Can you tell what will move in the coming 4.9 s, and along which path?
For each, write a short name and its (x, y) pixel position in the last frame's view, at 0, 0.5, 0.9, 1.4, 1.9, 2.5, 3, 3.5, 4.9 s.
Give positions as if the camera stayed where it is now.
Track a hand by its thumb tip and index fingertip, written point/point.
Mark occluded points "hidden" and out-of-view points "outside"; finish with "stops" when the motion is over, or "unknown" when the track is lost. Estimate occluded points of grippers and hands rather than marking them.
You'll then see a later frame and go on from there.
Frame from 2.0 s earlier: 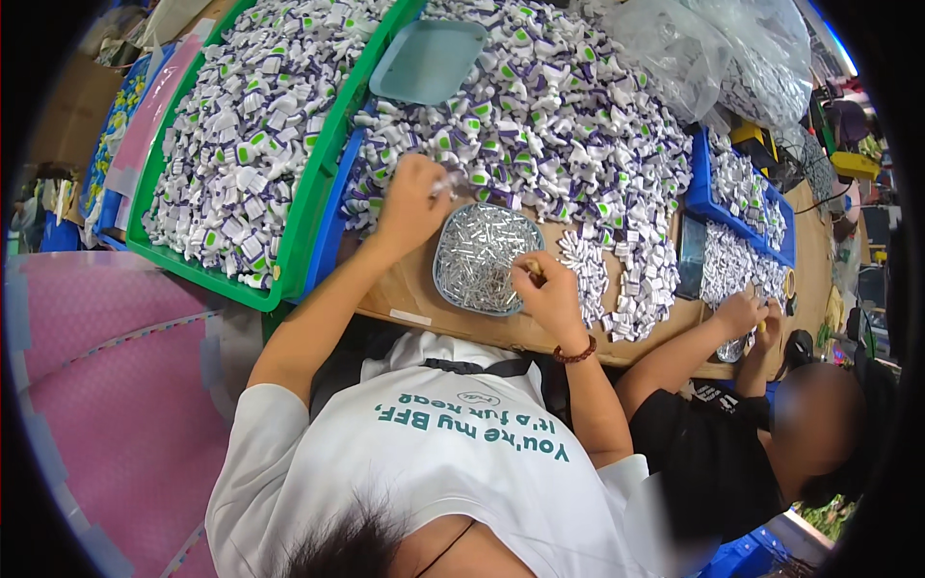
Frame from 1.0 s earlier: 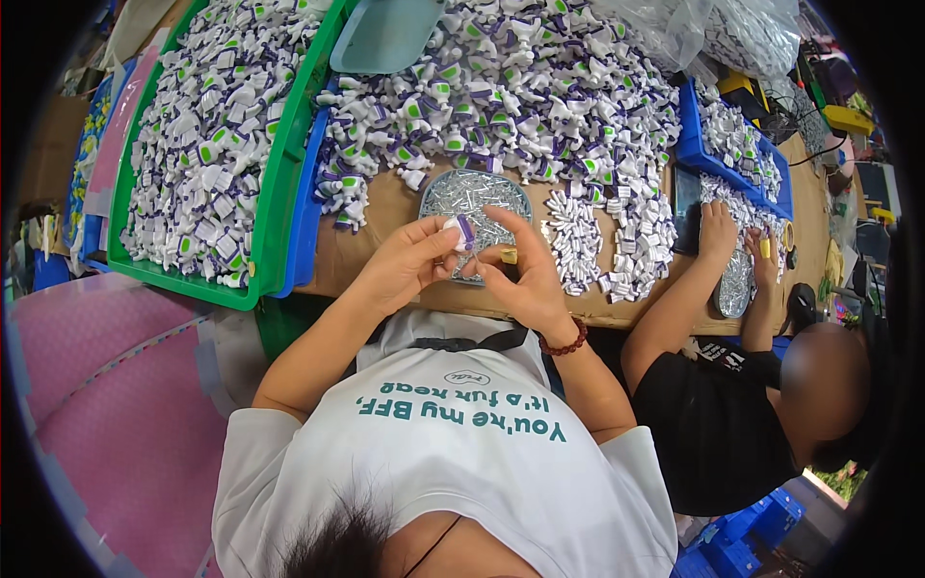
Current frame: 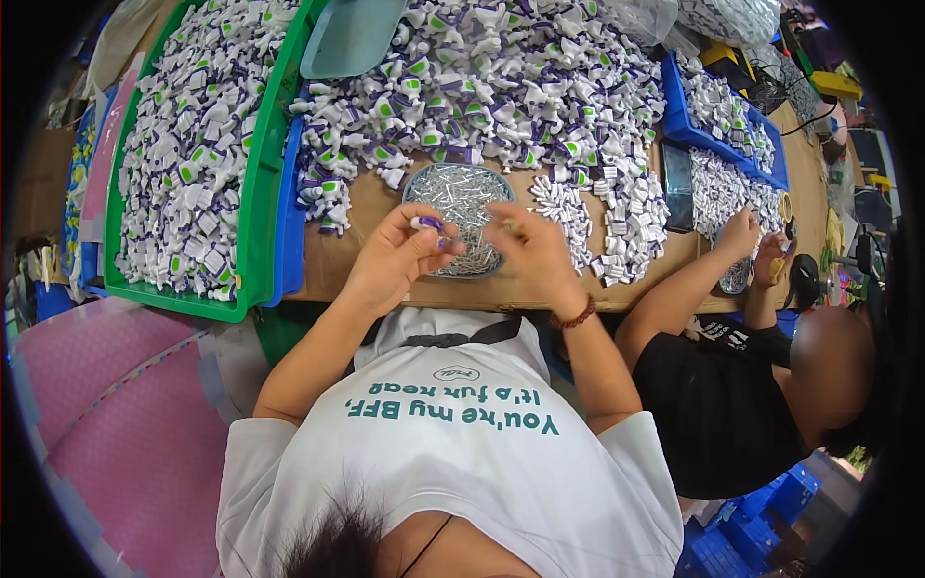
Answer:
small yellow-handled pick tool: (510, 227) (540, 200) (517, 229) (510, 244) (490, 267) (491, 271) (490, 278) (491, 284) (547, 235)
white and purple toy hand: (429, 227) (442, 230) (450, 232) (455, 237) (453, 239) (449, 252) (452, 253) (463, 253) (463, 242)
left hand: (430, 231)/(439, 220) (439, 233)/(448, 221) (441, 229)/(452, 224) (447, 233)/(459, 234) (447, 237)/(457, 232) (462, 278)/(469, 255) (456, 271)/(460, 260) (454, 251)/(463, 241) (454, 238)/(466, 233)
right hand: (499, 232)/(499, 206) (538, 207)/(535, 195) (480, 239)/(477, 231) (488, 246)/(480, 235) (493, 261)/(478, 245) (498, 266)/(479, 251) (492, 274)/(481, 262) (494, 275)/(488, 261) (500, 231)/(502, 219)

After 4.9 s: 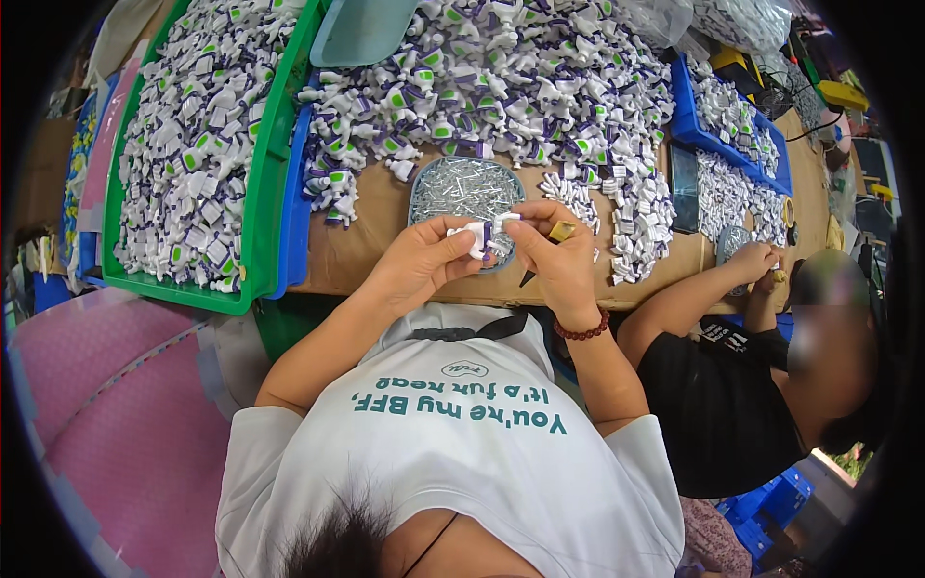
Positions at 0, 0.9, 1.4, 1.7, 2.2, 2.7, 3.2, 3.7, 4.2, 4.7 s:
small yellow-handled pick tool: (559, 233) (549, 251) (537, 250) (502, 236) (471, 261) (464, 279) (452, 272) (531, 224) (540, 227) (523, 244)
white and purple toy hand: (474, 237) (480, 247) (475, 244) (475, 250) (447, 247) (438, 258) (448, 262) (259, 98) hidden hidden
small white toy finger piece: (506, 221) (497, 252) hidden hidden hidden hidden hidden hidden hidden hidden
left hand: (466, 232)/(478, 229) (477, 242)/(482, 236) (478, 258)/(478, 240) (476, 258)/(476, 255) (446, 221)/(457, 243) (435, 230)/(447, 263) (443, 246)/(460, 271) (248, 86)/(273, 78) (174, 13)/(186, 10) (202, 6)/outside
right hand: (513, 227)/(515, 215) (508, 255)/(509, 249) (502, 250)/(505, 246) (497, 250)/(495, 218) (475, 273)/(472, 215) (471, 288)/(462, 232) (456, 280)/(446, 242) (527, 236)/(514, 222) (535, 237)/(524, 227) (518, 255)/(513, 240)

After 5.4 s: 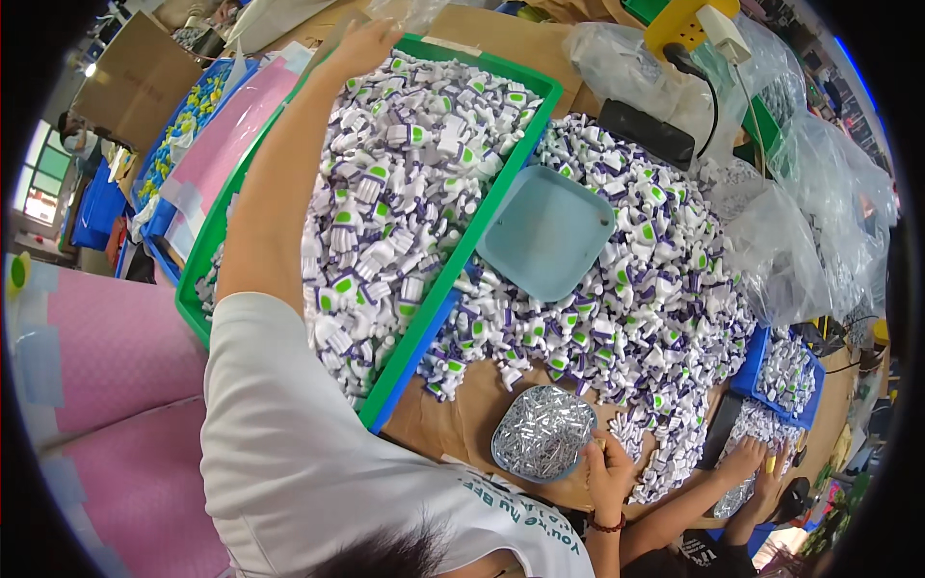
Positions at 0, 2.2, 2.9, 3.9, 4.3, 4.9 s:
small yellow-handled pick tool: (600, 441) (574, 480) (615, 412) (590, 482) (581, 487) (556, 497)
left hand: (397, 41)/(396, 26) (543, 472)/(552, 453) (538, 455)/(549, 441) (545, 467)/(552, 457) stops
right hand: (590, 450)/(591, 438) (557, 475)/(559, 468) (621, 417)/(623, 414) (566, 476)/(568, 468) (565, 480)/(566, 472) (560, 489)/(559, 482)

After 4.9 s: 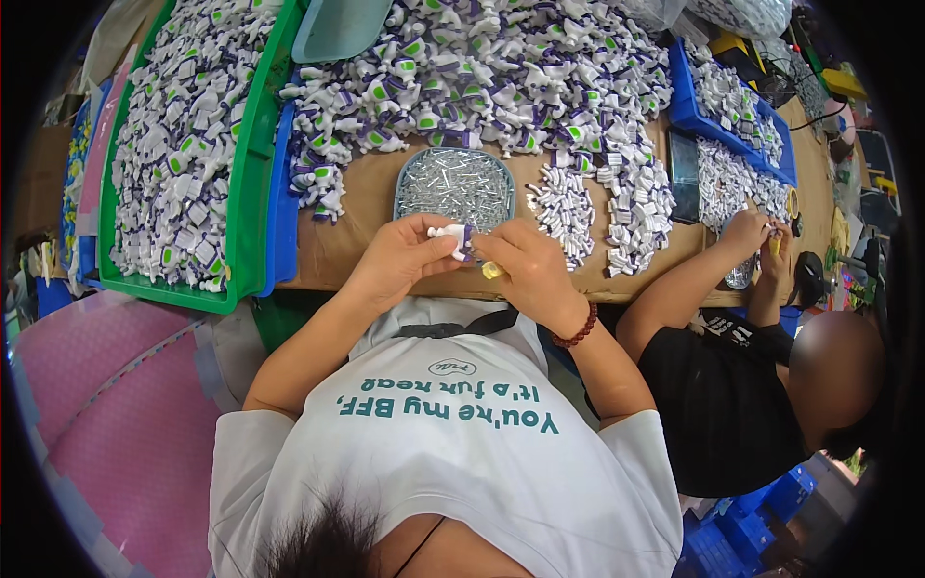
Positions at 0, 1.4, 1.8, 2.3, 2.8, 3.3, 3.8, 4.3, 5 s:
small yellow-handled pick tool: (490, 269) (551, 215) (537, 222) (529, 224) (519, 228) (488, 236) (461, 267) (451, 286) (548, 181)
white and purple toy hand: (454, 238) (450, 229) (455, 229) (453, 226) (455, 229) (433, 240) (451, 245) (447, 269) (356, 240)
small white toy finger piece: hidden (502, 207) (486, 212) (474, 222) hidden hidden hidden hidden (345, 224)
left hand: (451, 238)/(457, 228) (446, 230)/(453, 223) (448, 230)/(456, 222) (443, 224)/(452, 219) (455, 244)/(451, 231) (427, 213)/(448, 239) (440, 223)/(464, 250) (437, 261)/(459, 275) (345, 235)/(374, 220)
right hand: (493, 259)/(480, 244) (506, 216)/(504, 198) (489, 221)/(488, 204) (483, 229)/(481, 219) (479, 233)/(477, 224) (484, 255)/(474, 206) (457, 279)/(451, 220) (453, 297)/(440, 256) (537, 191)/(525, 171)

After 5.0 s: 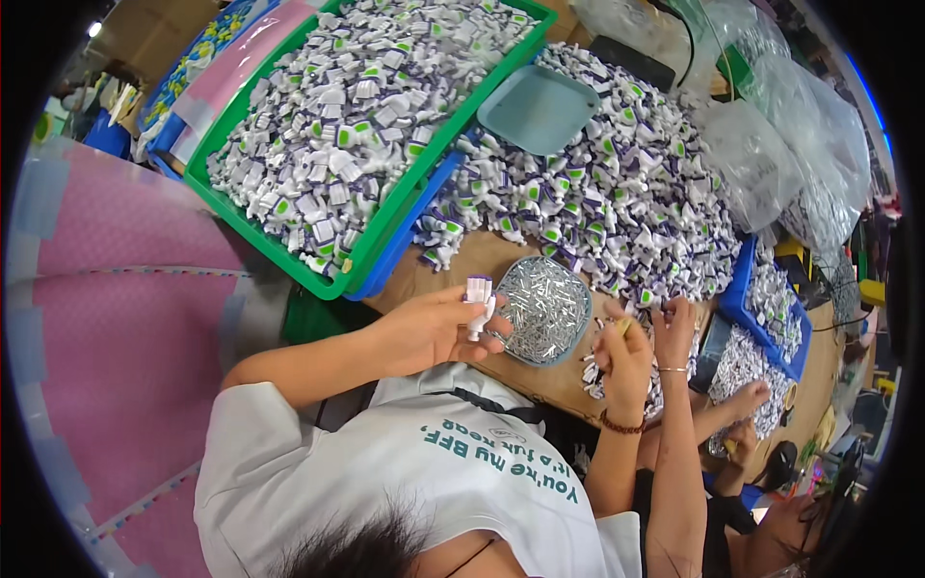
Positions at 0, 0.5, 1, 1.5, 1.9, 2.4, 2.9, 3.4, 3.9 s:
small yellow-handled pick tool: (623, 325) (599, 338) (579, 334) (559, 329) (591, 331) (591, 344) (581, 340) (581, 339) (599, 316)
white and purple toy hand: hidden hidden hidden hidden (525, 201) (541, 297) (545, 312) (540, 314) (534, 309)
left hand: (476, 299)/(499, 298) (398, 33)/(420, 36) (502, 248)/(510, 235) (534, 207)/(539, 184) (535, 218)/(532, 197) (536, 290)/(547, 279) (542, 318)/(547, 302) (540, 321)/(547, 309) (531, 314)/(540, 304)
right hand: (612, 330)/(609, 310) (587, 345)/(586, 327) (545, 341)/(551, 332) (548, 332)/(553, 328) (568, 328)/(566, 317) (563, 335)/(565, 327) (556, 331)/(558, 324) (553, 334)/(558, 329) (601, 324)/(606, 319)

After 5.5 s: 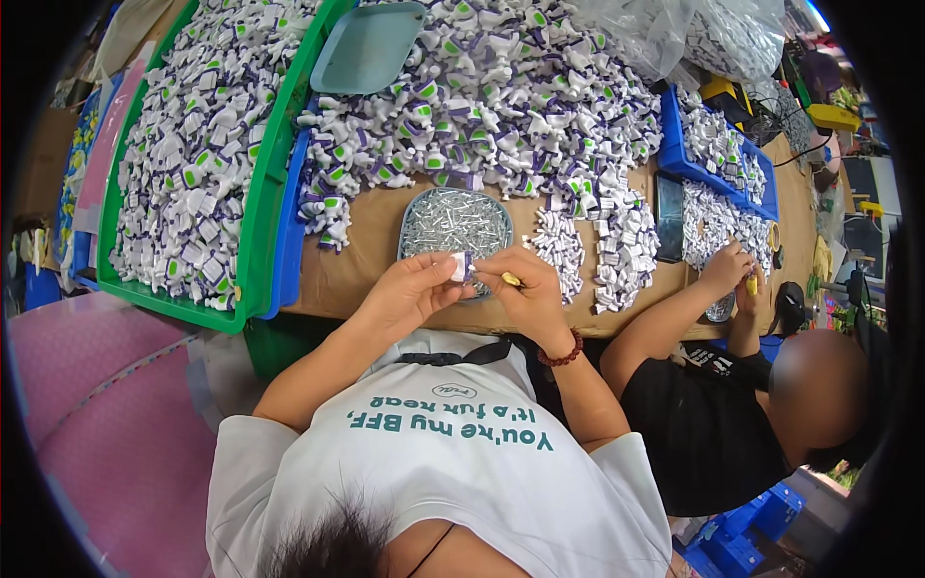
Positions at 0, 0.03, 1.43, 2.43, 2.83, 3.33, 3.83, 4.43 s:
small yellow-handled pick tool: (510, 279) (509, 282) (565, 240) (530, 251) (523, 259) (520, 267) (512, 264) (489, 266)
small white toy finger piece: hidden hidden hidden (491, 243) (481, 254) (473, 272) hidden hidden
right hand: (484, 279)/(479, 267) (483, 280)/(478, 268) (562, 246)/(565, 240) (498, 249)/(492, 240) (488, 262)/(484, 249) (485, 277)/(482, 266) (481, 271)/(478, 262) (489, 280)/(481, 242)

